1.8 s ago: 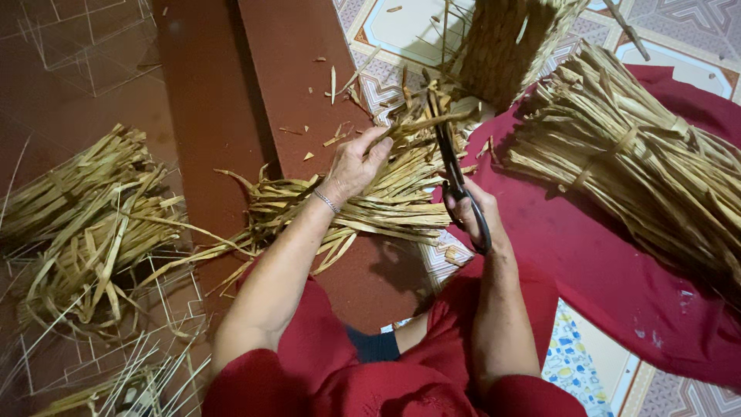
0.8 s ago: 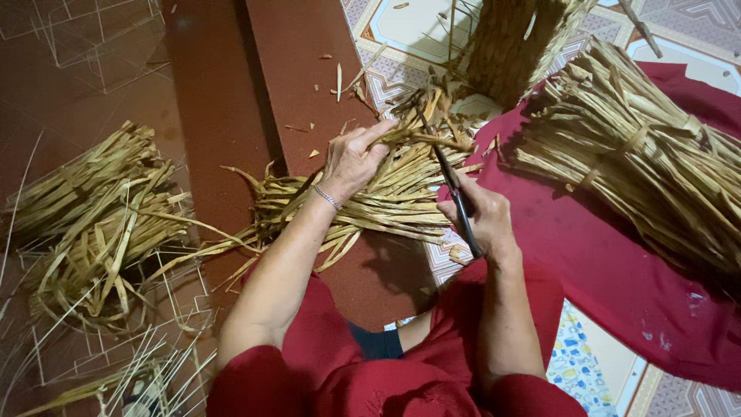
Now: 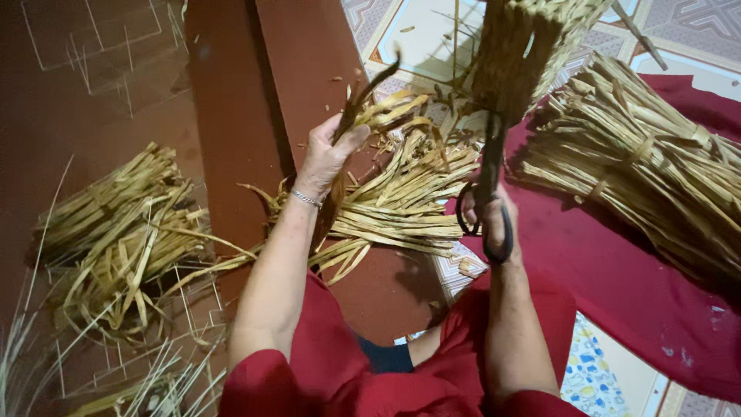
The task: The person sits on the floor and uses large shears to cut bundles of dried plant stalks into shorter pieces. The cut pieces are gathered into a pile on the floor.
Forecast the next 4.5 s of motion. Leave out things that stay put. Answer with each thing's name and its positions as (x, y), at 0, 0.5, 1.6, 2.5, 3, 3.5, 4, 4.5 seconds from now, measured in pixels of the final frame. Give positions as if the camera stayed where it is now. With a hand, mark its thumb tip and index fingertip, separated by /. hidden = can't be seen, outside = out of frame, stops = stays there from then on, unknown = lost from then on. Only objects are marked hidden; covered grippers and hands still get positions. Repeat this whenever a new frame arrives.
large black shears: (489, 180) (439, 188) (416, 203) (425, 182) (422, 210) (460, 177) (471, 171) (486, 166)
bunch of long dried stalks: (345, 133) (366, 134) (328, 124) (373, 134) (330, 142) (335, 154) (351, 164) (330, 147)
left hand: (362, 127)/(366, 125) (384, 128)/(389, 132) (329, 84)/(336, 101) (385, 110)/(386, 134) (335, 100)/(350, 117) (342, 123)/(344, 126) (363, 153)/(368, 158) (331, 105)/(339, 121)
right hand: (498, 201)/(472, 177) (427, 215)/(443, 175) (413, 222)/(421, 197) (410, 187)/(427, 177) (426, 223)/(422, 209) (479, 189)/(443, 177) (490, 188)/(451, 169) (491, 179)/(464, 176)

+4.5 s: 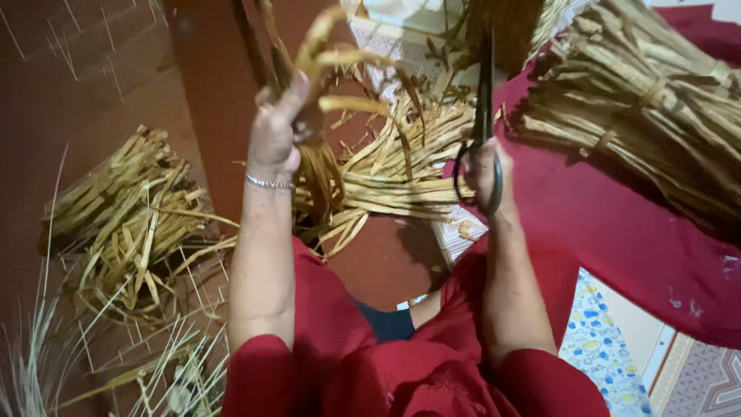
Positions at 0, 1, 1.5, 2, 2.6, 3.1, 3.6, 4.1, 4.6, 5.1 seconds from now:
large black shears: (483, 130) (430, 157) (428, 154) (425, 159) (402, 183) (419, 187) stops
bunch of long dried stalks: (307, 127) (287, 135) (293, 138) (277, 131) (289, 124) (457, 156) (612, 195) (702, 245) (658, 250) (638, 229)
left hand: (300, 81)/(314, 98) (280, 79)/(294, 88) (295, 92)/(308, 84) (270, 77)/(293, 85) (342, 81)/(336, 64) (461, 170)/(451, 90) (475, 197)/(483, 180) (592, 193)/(603, 190) (537, 224)/(577, 181) (528, 203)/(561, 179)
right hand: (489, 144)/(462, 142) (416, 179)/(443, 152) (411, 176)/(439, 153) (413, 176)/(428, 162) (396, 198)/(407, 179) (514, 125)/(496, 110) outside outside outside/(733, 309) (664, 259)/(695, 246)

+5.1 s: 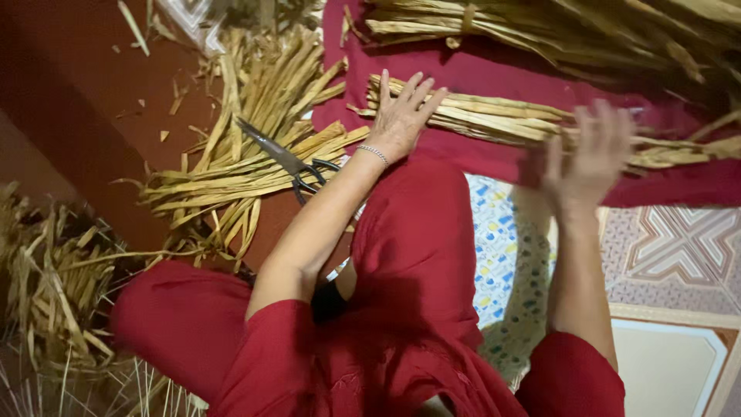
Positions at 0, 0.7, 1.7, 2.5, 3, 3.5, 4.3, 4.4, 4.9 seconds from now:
large black shears: (292, 164) (292, 164) (306, 147) (321, 109) (294, 116) (299, 109) (272, 148) (274, 147) (311, 110)
bunch of long dried stalks: (521, 123) (493, 117) (491, 134) stops
small handful of dried stalks: hidden hidden hidden (259, 98) (286, 132) (270, 128) (219, 116) (220, 116) (147, 80)
left hand: (420, 121)/(441, 83) (352, 59)/(356, 32) (257, 160)/(264, 154) (258, 108)/(257, 98) (276, 117)/(280, 106) (271, 131)/(270, 127) (233, 117)/(231, 114) (232, 116)/(232, 114) (157, 80)/(157, 79)
right hand: (560, 137)/(585, 115) (497, 134)/(512, 100) (329, 173)/(332, 147) (320, 121)/(319, 122) (295, 127)/(290, 130) (295, 129)/(290, 127) (270, 181)/(270, 144) (272, 179)/(273, 142) (307, 125)/(313, 129)

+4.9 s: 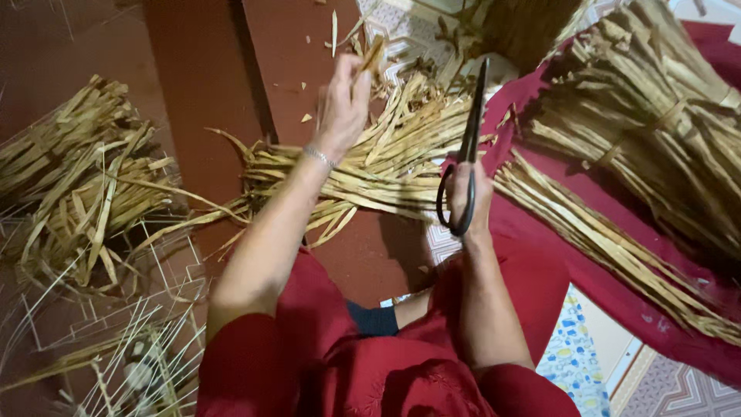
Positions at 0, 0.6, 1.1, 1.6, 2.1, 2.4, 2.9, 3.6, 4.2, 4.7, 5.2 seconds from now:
large black shears: (468, 153) (462, 155) (509, 142) (505, 142) (437, 162) (437, 162) (432, 161) (462, 151) (527, 149) (528, 145) (465, 146)
small handful of dried stalks: (362, 70) (384, 110) (408, 159) (423, 153) (393, 121) (397, 123) (396, 122) (391, 115) (368, 117) (436, 162) (398, 99)
left hand: (370, 74)/(369, 73) (393, 100)/(391, 102) (416, 173)/(423, 167) (436, 160)/(435, 164) (409, 112)/(411, 111) (411, 115)/(411, 115) (411, 114)/(413, 116) (400, 106)/(394, 117) (402, 114)/(411, 94) (455, 171)/(458, 162) (417, 107)/(415, 101)
right hand: (463, 163)/(452, 168) (460, 163)/(449, 167) (468, 157)/(485, 138) (461, 162)/(482, 137) (438, 183)/(426, 156) (434, 182)/(427, 159) (428, 181)/(423, 166) (463, 162)/(444, 163) (525, 151)/(508, 162) (517, 153)/(516, 142) (469, 160)/(457, 151)

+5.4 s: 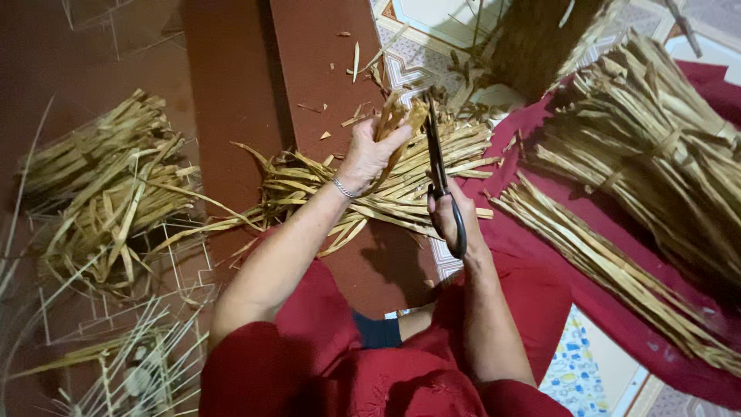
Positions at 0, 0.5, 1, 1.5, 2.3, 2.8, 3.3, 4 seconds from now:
large black shears: (439, 176) (432, 177) (438, 175) (507, 170) (512, 171) (456, 174) (448, 178) (441, 180)
small handful of dried stalks: (391, 130) (389, 128) (393, 129) (343, 126) (421, 199) (391, 130) stops
left hand: (408, 128)/(406, 130) (409, 130)/(406, 132) (411, 132)/(406, 134) (354, 107)/(354, 96) (412, 208)/(427, 198) (413, 133)/(410, 136) (417, 139)/(415, 137) (418, 138)/(413, 135)
right hand: (444, 190)/(432, 172) (433, 196)/(427, 175) (433, 189)/(430, 188) (511, 175)/(491, 167) (510, 176)/(496, 168) (459, 188)/(450, 170) (446, 192)/(439, 177) (437, 199)/(438, 178)

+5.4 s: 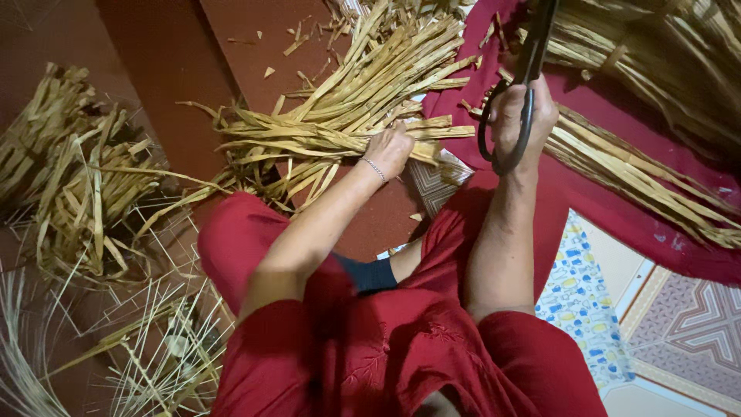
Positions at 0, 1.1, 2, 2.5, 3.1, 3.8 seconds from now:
large black shears: (524, 75) (400, 104) (486, 70) (489, 70) (492, 59) (465, 67)
small handful of dried stalks: (408, 148) (330, 50) (374, 92) (390, 126) (392, 106) (392, 107)
left hand: (396, 150)/(400, 147) (359, 54)/(359, 54) (367, 95)/(382, 70) (392, 133)/(397, 123) (393, 124)/(392, 116) (410, 113)/(410, 108)
right hand: (517, 85)/(506, 79) (398, 125)/(394, 96) (485, 81)/(470, 62) (479, 80)/(474, 56) (449, 86)/(469, 55) (423, 104)/(443, 68)

